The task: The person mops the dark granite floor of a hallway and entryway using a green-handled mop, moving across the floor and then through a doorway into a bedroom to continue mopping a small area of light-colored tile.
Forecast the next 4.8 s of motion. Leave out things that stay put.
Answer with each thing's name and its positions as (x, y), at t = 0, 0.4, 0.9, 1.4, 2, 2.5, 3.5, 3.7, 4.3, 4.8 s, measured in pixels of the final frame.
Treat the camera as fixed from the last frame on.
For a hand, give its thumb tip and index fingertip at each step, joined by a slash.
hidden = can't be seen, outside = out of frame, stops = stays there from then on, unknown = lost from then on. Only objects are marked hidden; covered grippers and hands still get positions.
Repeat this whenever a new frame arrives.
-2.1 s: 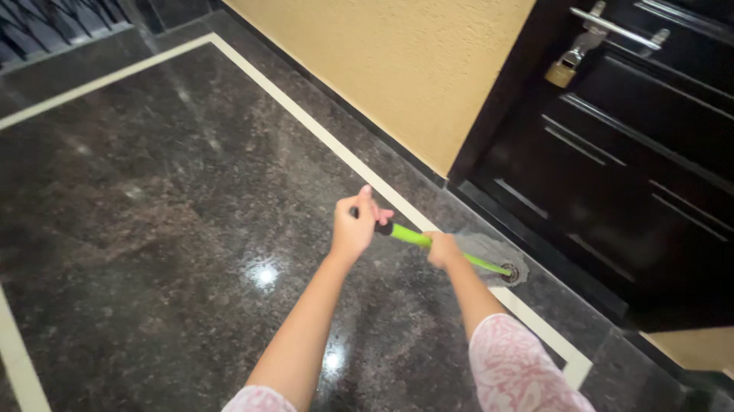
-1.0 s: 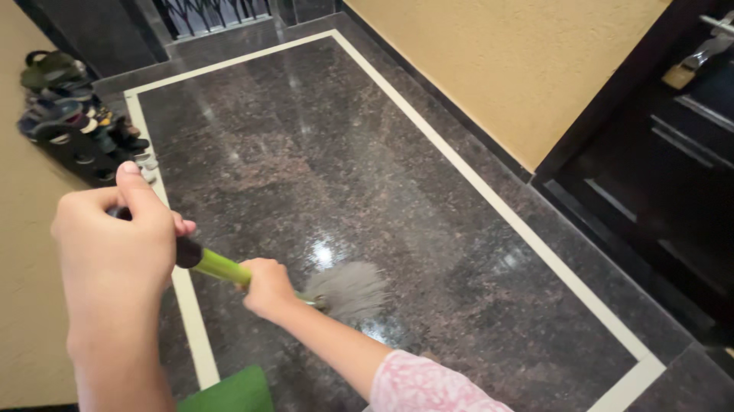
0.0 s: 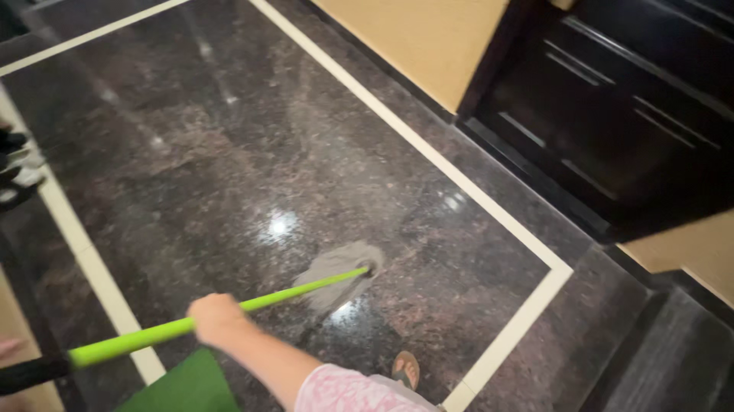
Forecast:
green-handled string mop: (178, 328) (415, 214) (529, 190) (469, 214) (421, 311) (520, 257) (615, 135) (628, 172) (645, 313) (651, 271)
right hand: (208, 322)/(202, 321) (416, 227)/(408, 219) (510, 209)/(507, 203) (442, 226)/(445, 226) (404, 312)/(405, 311) (482, 261)/(482, 267) (565, 141)/(567, 138) (573, 175)/(577, 172) (565, 313)/(575, 303) (640, 235)/(646, 228)

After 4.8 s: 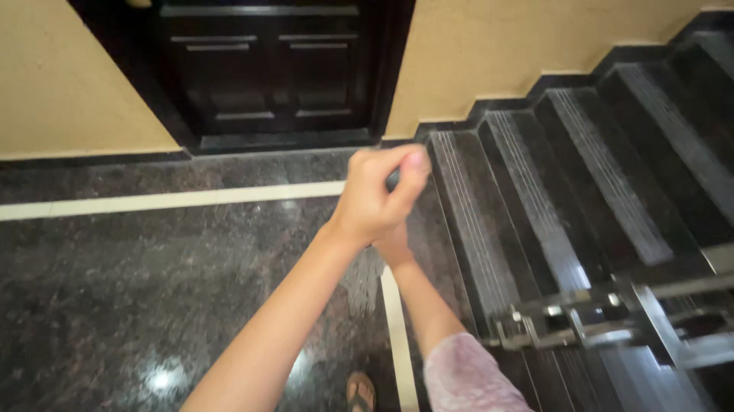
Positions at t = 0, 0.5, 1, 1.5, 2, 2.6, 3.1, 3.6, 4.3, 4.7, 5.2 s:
green-handled string mop: (367, 269) (340, 124) (414, 182) (473, 334) outside outside outside outside outside outside outside
left hand: (421, 163)/(416, 181) (329, 63)/(335, 98) (435, 64)/(426, 107) (561, 226)/(533, 266) outside outside outside outside unknown
right hand: (362, 213)/(363, 203) (339, 140)/(336, 135) (404, 191)/(412, 188) (456, 318)/(470, 314) (431, 407)/(433, 405) (346, 370)/(346, 364) outside outside outside outside outside

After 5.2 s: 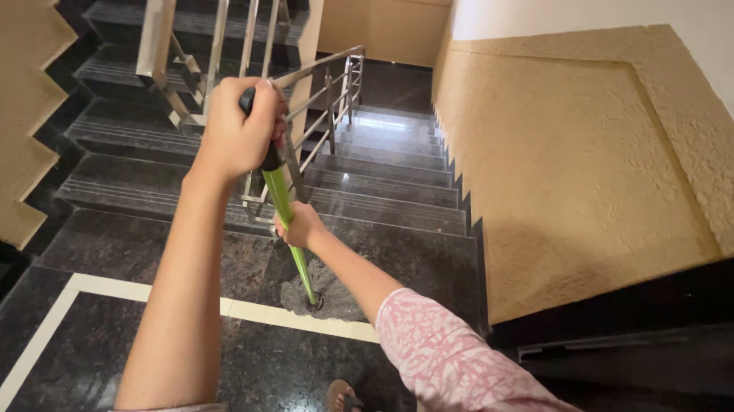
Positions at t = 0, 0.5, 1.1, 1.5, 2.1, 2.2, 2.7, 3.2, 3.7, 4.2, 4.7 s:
green-handled string mop: (283, 212) (324, 248) (439, 271) (443, 243) (442, 311) (445, 343) outside (426, 384) outside outside outside
left hand: (272, 77)/(279, 116) (268, 134)/(273, 175) (406, 201)/(413, 234) (465, 175)/(469, 197) (510, 236)/(500, 259) (508, 254)/(495, 286) outside (481, 377)/(480, 387) (529, 404)/outside outside outside
right hand: (284, 227)/(281, 230) (317, 265)/(319, 255) (430, 285)/(421, 275) (425, 246)/(429, 247) (432, 303)/(433, 299) (433, 336)/(435, 332) (430, 393)/(428, 389) (416, 340)/(413, 342) (412, 370)/(410, 371) outside outside

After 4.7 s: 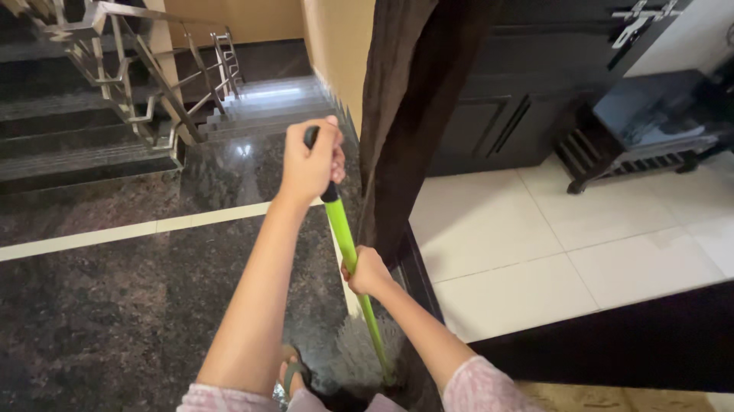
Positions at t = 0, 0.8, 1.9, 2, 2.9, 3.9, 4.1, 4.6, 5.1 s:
green-handled string mop: (349, 254) (359, 217) (394, 339) (381, 344) (242, 268) (360, 361) (309, 385) outside outside
left hand: (332, 116)/(330, 143) (374, 135)/(372, 159) (416, 212)/(413, 245) (401, 220)/(401, 251) (194, 175)/(209, 208) (326, 238)/(333, 276) (236, 268)/(259, 313) outside unknown
right hand: (349, 274)/(349, 270) (349, 223)/(349, 221) (386, 342)/(382, 343) (374, 337)/(370, 341) (253, 264)/(249, 266) (372, 366)/(366, 358) (329, 379)/(324, 376) outside outside

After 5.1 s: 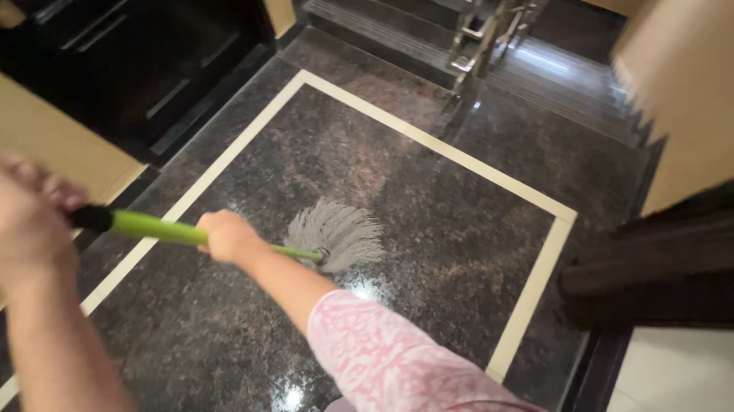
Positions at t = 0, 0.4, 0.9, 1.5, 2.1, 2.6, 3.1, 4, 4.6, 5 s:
green-handled string mop: (193, 236) (258, 249) (544, 185) (417, 209) (218, 312) (289, 292) (471, 172) (409, 299) outside (460, 276)
left hand: (2, 180)/(34, 209) (81, 236)/(117, 252) (509, 152)/(521, 167) (342, 161)/(360, 197) (68, 274)/(129, 313) (127, 265)/(171, 289) (409, 142)/(431, 159) (359, 235)/(382, 259) outside (349, 298)/(372, 301)
right hand: (204, 249)/(204, 242) (277, 251)/(275, 248) (533, 200)/(527, 199) (413, 226)/(407, 224) (240, 318)/(234, 317) (296, 301)/(291, 295) (463, 184)/(462, 180) (403, 296)/(392, 294) outside (455, 288)/(447, 285)

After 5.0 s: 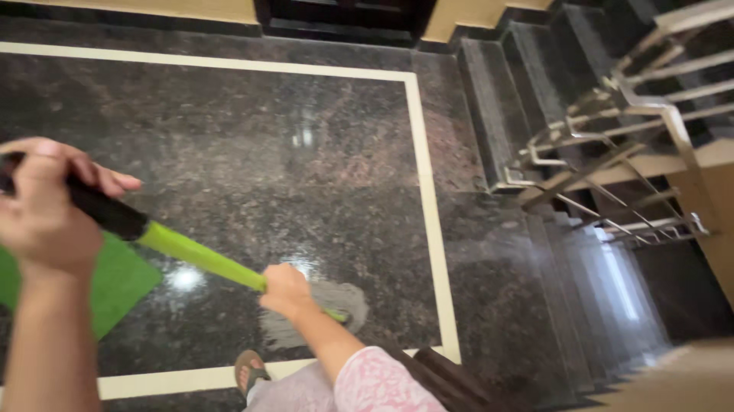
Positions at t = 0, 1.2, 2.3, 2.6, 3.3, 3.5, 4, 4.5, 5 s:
green-handled string mop: (252, 280) (342, 298) outside (48, 382) (456, 267) (483, 263) (337, 243) (7, 365) outside
left hand: (50, 156)/(82, 187) (284, 191)/(278, 229) outside outside (418, 213)/(424, 230) (480, 200)/(476, 225) (297, 126)/(301, 179) outside outside
right hand: (269, 298)/(268, 290) (351, 303)/(356, 293) outside (88, 385)/(89, 374) (451, 285)/(448, 273) (474, 279)/(472, 271) (344, 261)/(341, 259) (92, 362)/(85, 360) outside

